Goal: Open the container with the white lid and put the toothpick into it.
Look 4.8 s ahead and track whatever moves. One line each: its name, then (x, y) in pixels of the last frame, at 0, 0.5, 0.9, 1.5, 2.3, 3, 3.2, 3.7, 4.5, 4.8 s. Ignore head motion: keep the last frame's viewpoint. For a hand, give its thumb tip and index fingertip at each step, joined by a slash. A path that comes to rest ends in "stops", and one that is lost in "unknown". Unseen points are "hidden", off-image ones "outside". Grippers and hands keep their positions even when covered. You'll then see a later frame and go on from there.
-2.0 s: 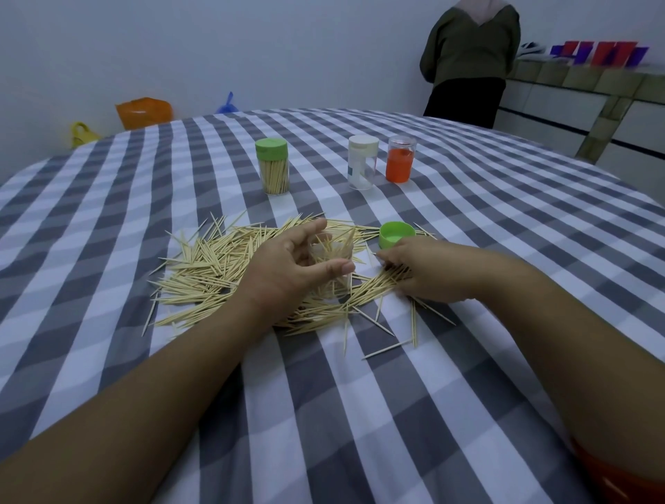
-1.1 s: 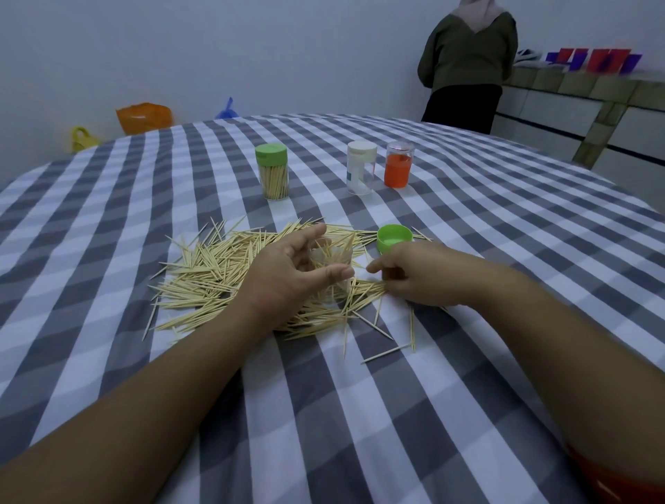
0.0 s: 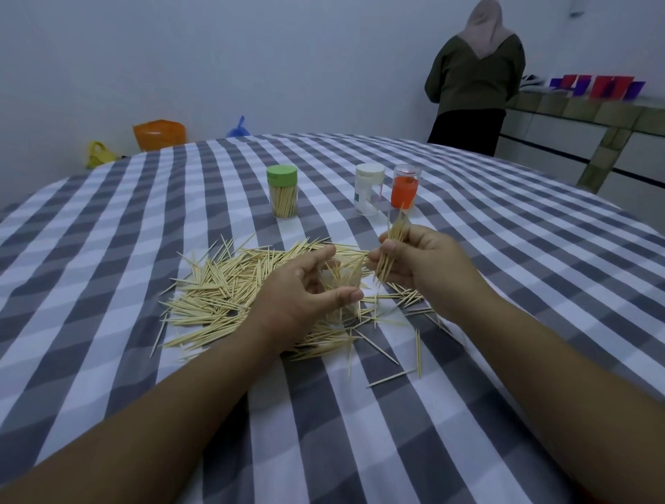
clear open toothpick container: (341, 292) (344, 291) (344, 289) (341, 289) (333, 285) (323, 284) stops
small bunch of toothpicks: (392, 249) (376, 235) (352, 271) hidden hidden hidden hidden hidden hidden hidden
small bunch of toothpicks: hidden hidden hidden hidden hidden hidden (350, 270) (357, 253) (340, 249) (332, 267)
left hand: (363, 298)/(336, 245) (368, 301)/(339, 245) (367, 300)/(340, 244) (361, 298)/(336, 244) (354, 291)/(328, 241) (347, 283)/(317, 235) (347, 283)/(318, 234) (348, 283)/(320, 234) (343, 284)/(326, 237) (348, 282)/(321, 235)
right hand: (384, 243)/(377, 240) (375, 224)/(363, 224) (366, 234)/(356, 227) (363, 267)/(350, 251) (378, 244)/(363, 240) (354, 285)/(346, 278) (356, 278)/(347, 269) (358, 256)/(357, 260) (338, 227)/(332, 233) (335, 229)/(328, 240)

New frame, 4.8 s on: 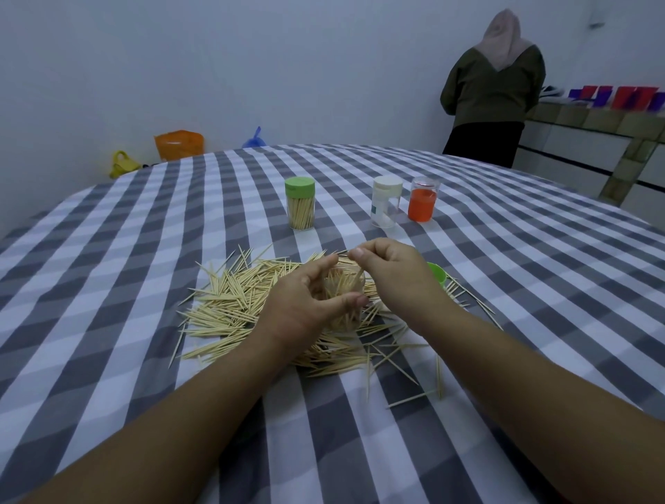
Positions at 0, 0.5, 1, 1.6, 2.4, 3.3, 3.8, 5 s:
small bunch of toothpicks: hidden (374, 286) (370, 288) (379, 279) (395, 230) (350, 275) hidden hidden
right hand: (354, 243)/(347, 254) (387, 281)/(362, 254) (370, 292)/(355, 282) (397, 284)/(384, 278) (390, 223)/(376, 221) (357, 245)/(349, 237) (373, 237)/(351, 247) (384, 277)/(379, 281)

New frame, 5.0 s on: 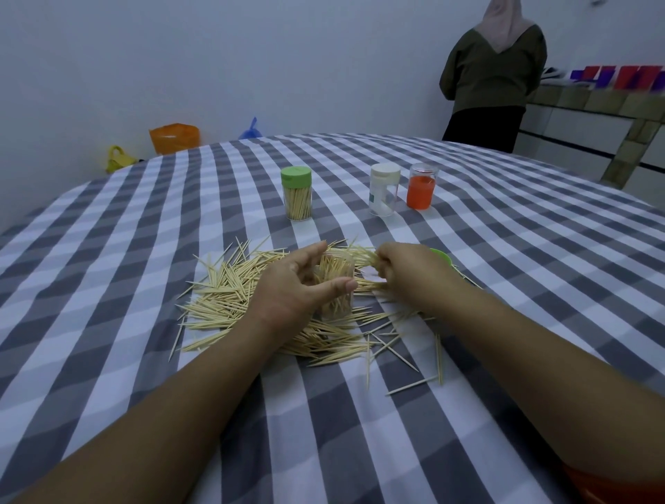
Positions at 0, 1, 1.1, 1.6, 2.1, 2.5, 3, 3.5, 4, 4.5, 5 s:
small bunch of toothpicks: (370, 259) (376, 216) (362, 236) (345, 264) hidden hidden hidden hidden hidden hidden hidden
small bunch of toothpicks: hidden hidden hidden hidden hidden (365, 281) (360, 274) (375, 248) (388, 205) (344, 264) hidden
right hand: (383, 265)/(378, 270) (369, 215)/(355, 216) (355, 228)/(341, 229) (356, 227)/(341, 240) (344, 249)/(341, 254) (354, 298)/(353, 254) (369, 280)/(360, 271) (380, 253)/(376, 263) (380, 202)/(369, 202) (352, 230)/(342, 237) (337, 252)/(331, 253)

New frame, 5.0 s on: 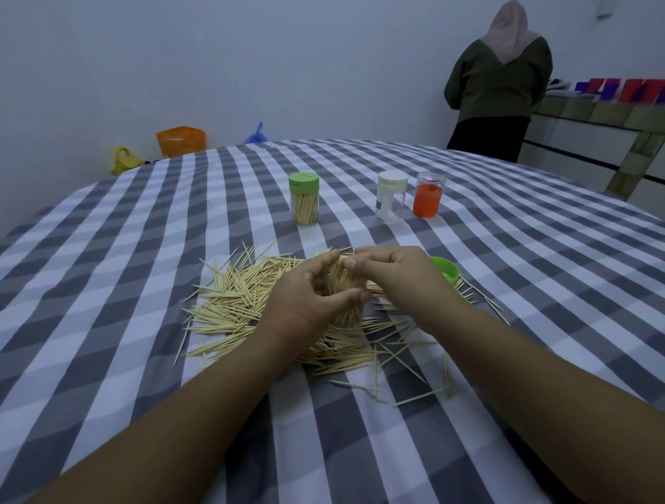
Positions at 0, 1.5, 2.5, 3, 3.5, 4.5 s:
small bunch of toothpicks: hidden (389, 293) (400, 237) (368, 264) (360, 273) hidden
right hand: (346, 259)/(339, 260) (389, 301)/(387, 289) (392, 236)/(381, 237) (368, 239)/(360, 238) (366, 242)/(360, 231) (362, 292)/(358, 267)

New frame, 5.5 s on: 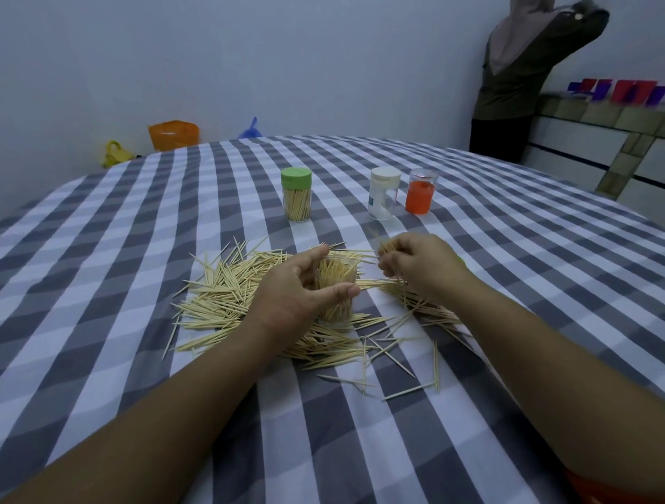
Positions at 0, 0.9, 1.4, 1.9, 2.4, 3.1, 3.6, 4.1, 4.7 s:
small bunch of toothpicks: (388, 250) (353, 261) hidden hidden hidden hidden hidden hidden hidden
right hand: (387, 252)/(378, 255) (359, 232)/(351, 231) (353, 233)/(357, 221) (335, 261)/(326, 255) (363, 231)/(352, 239) (475, 349)/(462, 345) (473, 282)/(442, 274) (469, 300)/(440, 282) (437, 336)/(429, 284)

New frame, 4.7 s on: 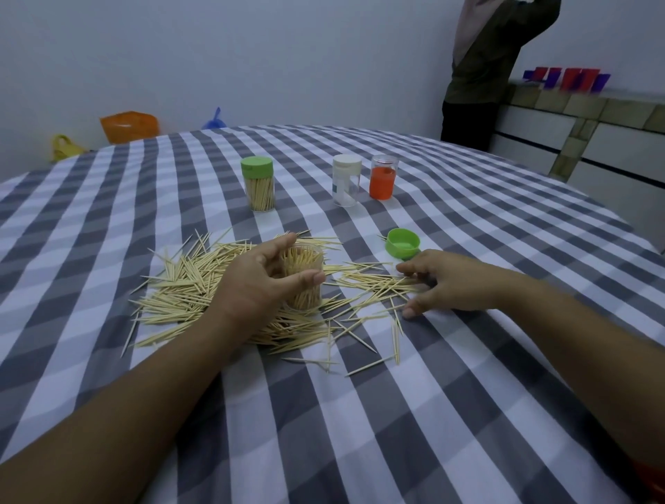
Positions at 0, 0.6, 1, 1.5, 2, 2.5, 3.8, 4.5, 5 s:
small bunch of toothpicks: (387, 284) (368, 277) (359, 277) (356, 273) (367, 246) (331, 206) hidden hidden hidden
right hand: (398, 314)/(391, 266) (381, 253)/(363, 247) (368, 284)/(360, 280) (378, 274)/(366, 271) (361, 242)/(351, 250) (326, 202)/(316, 199) (313, 224)/(302, 239) (390, 327)/(390, 324) (405, 310)/(399, 258)

